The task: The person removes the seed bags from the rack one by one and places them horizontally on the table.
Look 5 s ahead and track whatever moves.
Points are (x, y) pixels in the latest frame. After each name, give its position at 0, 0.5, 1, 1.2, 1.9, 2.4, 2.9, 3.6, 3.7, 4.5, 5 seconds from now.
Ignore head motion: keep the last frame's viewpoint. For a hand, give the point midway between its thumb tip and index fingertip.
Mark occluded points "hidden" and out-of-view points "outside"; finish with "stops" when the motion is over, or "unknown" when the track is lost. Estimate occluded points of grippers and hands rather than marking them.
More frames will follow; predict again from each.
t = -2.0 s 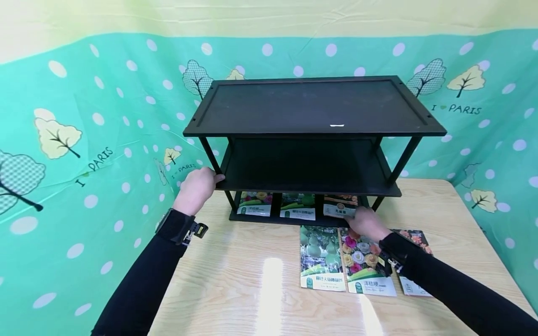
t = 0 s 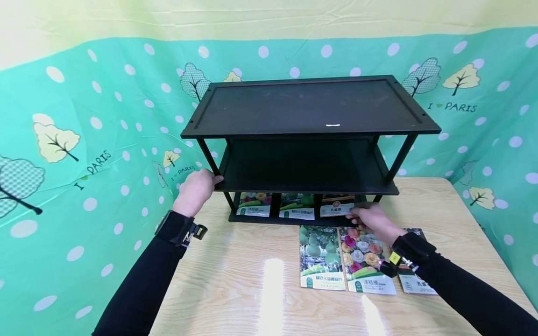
orange marigold seed bag: (337, 202) (334, 201) (324, 204) (320, 206) (303, 217) (293, 230) (281, 255) stops
right hand: (353, 213) (352, 210) (344, 214) (339, 219) (323, 235) (312, 251) (300, 281) (300, 281) (300, 282) (306, 255) (314, 230)

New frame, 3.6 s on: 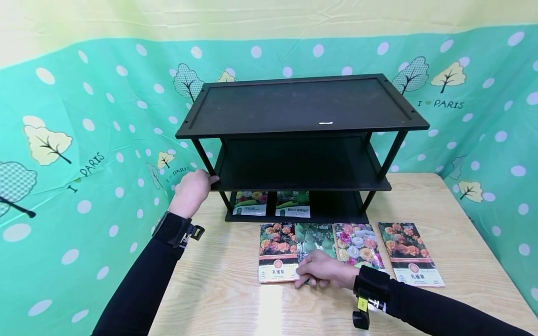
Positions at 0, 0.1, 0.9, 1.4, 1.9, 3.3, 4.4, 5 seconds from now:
green gourd seed bag: (293, 200) (293, 200) (293, 200) (293, 200) (293, 200) (291, 199) (293, 218) (272, 248)
right hand: (297, 277) (297, 278) (303, 252) (310, 227) (308, 211) (308, 210) (313, 235) (292, 275)

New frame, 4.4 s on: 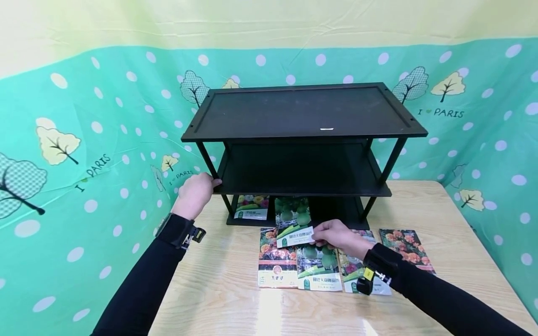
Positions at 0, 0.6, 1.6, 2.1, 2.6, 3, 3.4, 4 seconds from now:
green gourd seed bag: (293, 221) (273, 250) (238, 252) stops
right hand: (314, 239) (292, 278) (255, 281) (255, 277) (267, 252) (274, 228) (273, 222) (263, 216)

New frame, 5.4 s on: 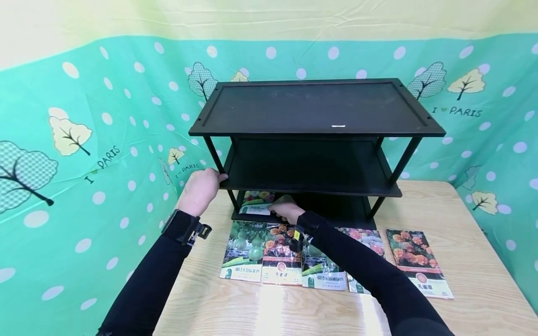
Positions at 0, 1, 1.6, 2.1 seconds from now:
multicolored flower seed bag: (258, 199) (259, 218) (223, 247) hidden
right hand: (270, 212) (267, 241) (231, 267) unknown

